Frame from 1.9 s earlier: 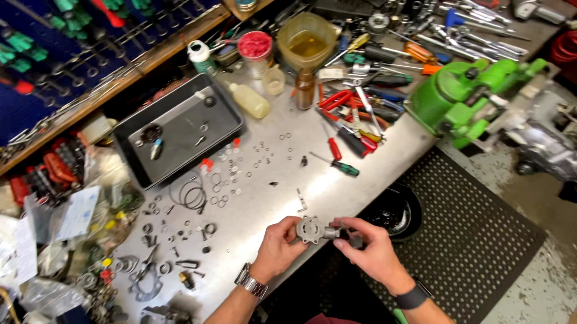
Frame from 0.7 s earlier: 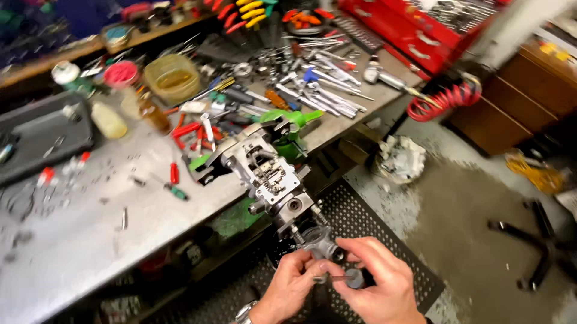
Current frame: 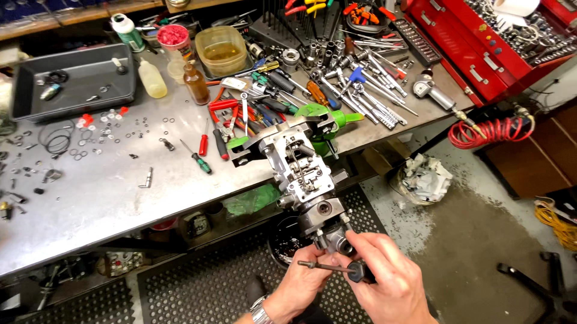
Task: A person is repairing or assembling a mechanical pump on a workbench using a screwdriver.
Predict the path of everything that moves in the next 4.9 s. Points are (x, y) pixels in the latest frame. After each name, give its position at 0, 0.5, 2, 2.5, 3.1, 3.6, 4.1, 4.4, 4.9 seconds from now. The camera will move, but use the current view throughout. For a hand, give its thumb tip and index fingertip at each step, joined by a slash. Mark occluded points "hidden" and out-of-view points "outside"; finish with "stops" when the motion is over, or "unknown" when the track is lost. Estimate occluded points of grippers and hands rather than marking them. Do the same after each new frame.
large green and black screwdriver: (357, 271) (356, 260) (361, 254) (359, 257) (357, 258) (362, 250) (374, 299) (365, 288) (373, 284)
small dark metal screw: (307, 264) (313, 252) (328, 248) (327, 260) (323, 264) (333, 249) (356, 259) (336, 233) (348, 232)
left hand: (341, 254)/(348, 264) (343, 250)/(352, 259) (342, 256)/(320, 271) (346, 255)/(324, 279) (346, 247)/(340, 260) (343, 254)/(340, 256) (333, 247)/(342, 251) stops
right hand: (349, 259)/(350, 233) (350, 251)/(344, 223) (336, 237)/(344, 222) (335, 235)/(343, 225) (337, 237)/(344, 223) (344, 240)/(344, 220) (364, 308)/(358, 297) (364, 295)/(352, 289) (367, 286)/(369, 315)

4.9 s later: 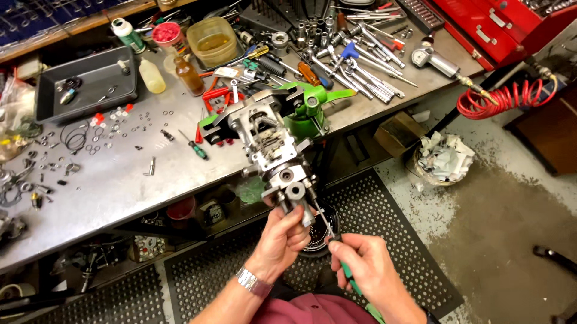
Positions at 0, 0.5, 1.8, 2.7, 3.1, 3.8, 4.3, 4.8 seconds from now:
right hand: (331, 244)/(332, 271) (325, 233)/(323, 255) (317, 234)/(329, 251) (338, 261)/(348, 248) (355, 255)/(349, 241) (330, 265)/(357, 243) (335, 264)/(356, 245) (340, 265)/(354, 247)

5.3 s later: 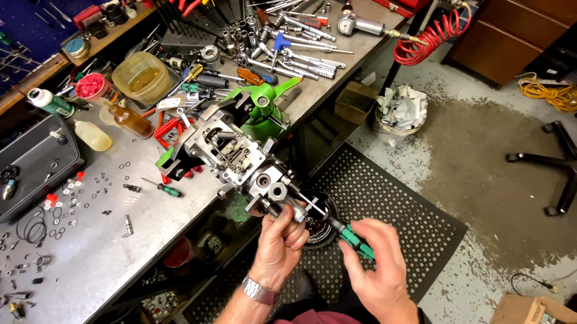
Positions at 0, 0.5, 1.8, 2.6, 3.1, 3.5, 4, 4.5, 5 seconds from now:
large green and black screwdriver: (341, 229) (334, 233) (330, 229) (330, 222) (328, 230) (326, 226) (329, 222) (333, 225) (361, 242)
left hand: (287, 208)/(303, 207) (288, 209)/(302, 209) (288, 206)/(302, 208) (288, 206)/(300, 209) (288, 206)/(290, 218) (289, 206)/(285, 222) (289, 206)/(301, 210) (291, 207)/(300, 214) (274, 250)/(282, 244)
right hand: (342, 244)/(353, 223) (335, 242)/(340, 224) (314, 222)/(326, 235) (315, 220)/(324, 231) (315, 215)/(317, 236) (315, 223)/(323, 221) (319, 231)/(330, 216) (320, 220)/(341, 245) (351, 247)/(359, 253)

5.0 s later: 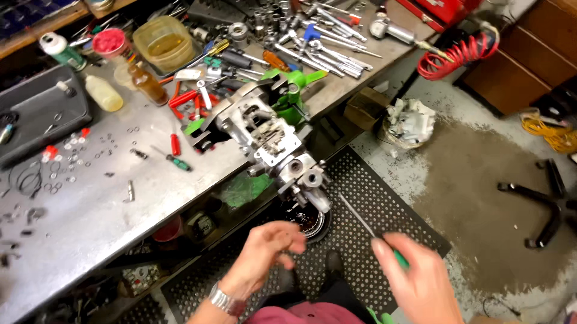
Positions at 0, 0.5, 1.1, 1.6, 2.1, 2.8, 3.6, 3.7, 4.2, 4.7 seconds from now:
large green and black screwdriver: (382, 242) (347, 280) (349, 277) (340, 271) (343, 252) (341, 239) (338, 238) (338, 235) (334, 244) (341, 243)
small dark metal screw: hidden (297, 253) (296, 246) (300, 229) (302, 200) (303, 194) (301, 193) (299, 191) (297, 195) (301, 190)
left hand: (290, 237)/(298, 232) (298, 232)/(305, 216) (300, 225)/(312, 214) (298, 223)/(307, 212) (304, 204)/(306, 205) (301, 198)/(309, 205) (298, 197)/(306, 203) (299, 197)/(308, 204) (316, 211)/(320, 217) (293, 224)/(295, 228)
right hand: (373, 245)/(377, 252) (343, 289)/(350, 277) (344, 285)/(350, 270) (334, 281)/(343, 265) (334, 258)/(346, 243) (333, 247)/(346, 233) (330, 243)/(342, 231) (329, 242)/(341, 231) (341, 265)/(348, 250) (363, 256)/(354, 267)

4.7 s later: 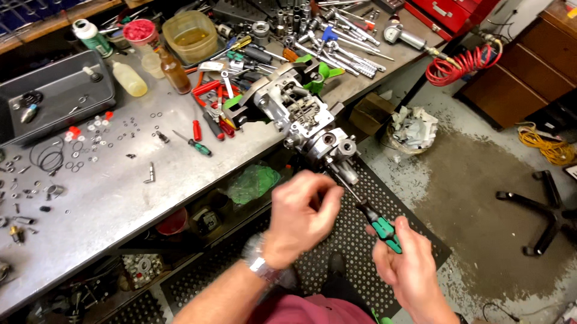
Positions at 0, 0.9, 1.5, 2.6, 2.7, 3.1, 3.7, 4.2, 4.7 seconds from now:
left hand: (337, 184)/(337, 189) (338, 152)/(364, 135) (335, 150)/(359, 137) (355, 203)/(364, 206) (356, 193)/(368, 201) (353, 183)/(362, 198) (351, 177)/(361, 191) (348, 174)/(359, 187) (349, 175)/(359, 186)
right hand: (393, 225)/(382, 237) (373, 231)/(390, 213) (379, 228)/(387, 214) (386, 233)/(380, 232) (376, 244)/(384, 230) (388, 253)/(400, 238) (404, 249)/(401, 238) (396, 241)/(399, 233) (391, 240)/(403, 236)

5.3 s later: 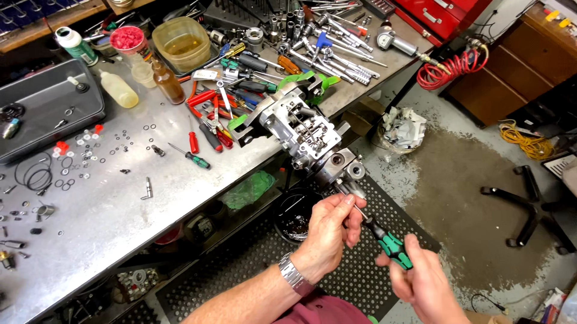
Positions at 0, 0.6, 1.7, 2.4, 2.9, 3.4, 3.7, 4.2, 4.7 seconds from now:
large green and black screwdriver: (380, 233) (381, 231) (373, 229) (388, 222) (355, 228) (319, 235) (303, 212) (350, 240) (364, 260)
small dark metal screw: (125, 171) (125, 171) (125, 171) (125, 171) (141, 166) (158, 159) (230, 178) (291, 202) (321, 216)
left hand: (353, 195)/(364, 206) (354, 199)/(362, 206) (305, 238)/(307, 236) (126, 189)/(127, 178) (133, 177)/(134, 177) (168, 162)/(166, 158) (231, 183)/(237, 178) (291, 205)/(302, 204) (322, 222)/(327, 216)
right hand: (402, 250)/(387, 257) (387, 253)/(395, 237) (354, 233)/(378, 226) (378, 223)/(387, 232) unknown

